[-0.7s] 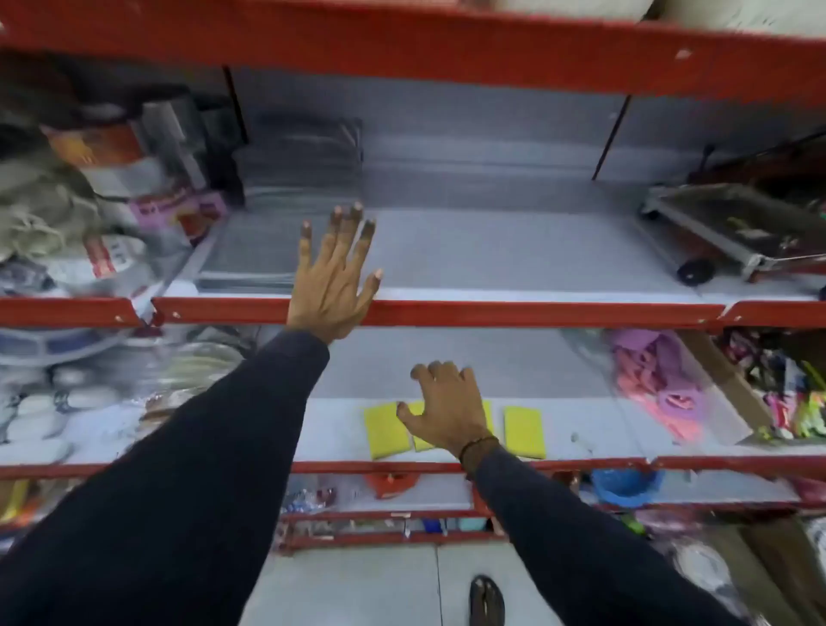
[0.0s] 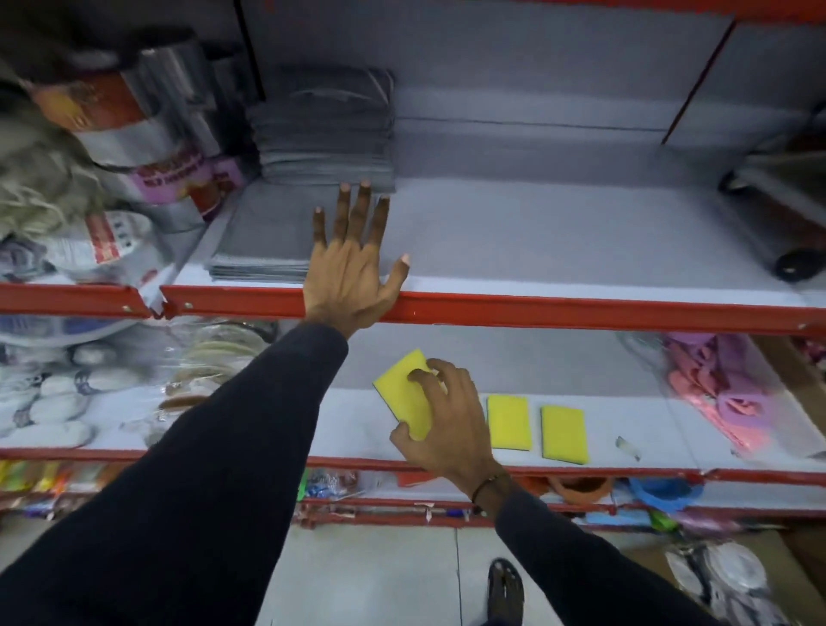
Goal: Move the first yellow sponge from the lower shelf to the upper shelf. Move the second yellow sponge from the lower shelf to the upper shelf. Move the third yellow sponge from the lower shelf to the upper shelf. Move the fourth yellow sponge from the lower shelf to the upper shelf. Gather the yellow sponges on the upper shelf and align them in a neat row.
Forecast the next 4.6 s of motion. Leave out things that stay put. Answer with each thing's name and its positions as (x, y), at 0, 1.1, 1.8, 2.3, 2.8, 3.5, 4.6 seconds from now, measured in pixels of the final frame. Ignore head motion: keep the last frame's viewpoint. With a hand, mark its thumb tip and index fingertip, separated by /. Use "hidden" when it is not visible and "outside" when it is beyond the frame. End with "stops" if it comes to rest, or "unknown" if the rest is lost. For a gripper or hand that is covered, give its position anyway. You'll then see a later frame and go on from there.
yellow sponge: (405, 391) (473, 265) stops
yellow sponge: hidden (423, 398) (547, 266) (547, 266) (547, 266) (547, 266) (545, 274)
yellow sponge: (508, 422) (508, 422) (508, 422) (477, 401) (607, 264) (610, 270) (610, 270)
yellow sponge: (564, 434) (564, 434) (564, 434) (564, 434) (564, 434) (610, 389) (697, 284)
left hand: (404, 254)/(378, 194) (400, 251)/(381, 192) (397, 254)/(379, 193) (399, 257)/(384, 194) (399, 257)/(383, 194) (397, 258)/(383, 197) (485, 346)/(487, 278)
right hand: (404, 424)/(414, 377) (422, 432)/(436, 406) (565, 323)/(583, 326) (466, 433)/(485, 413) (597, 272)/(619, 268) (590, 408)/(615, 397) (569, 318)/(554, 293)

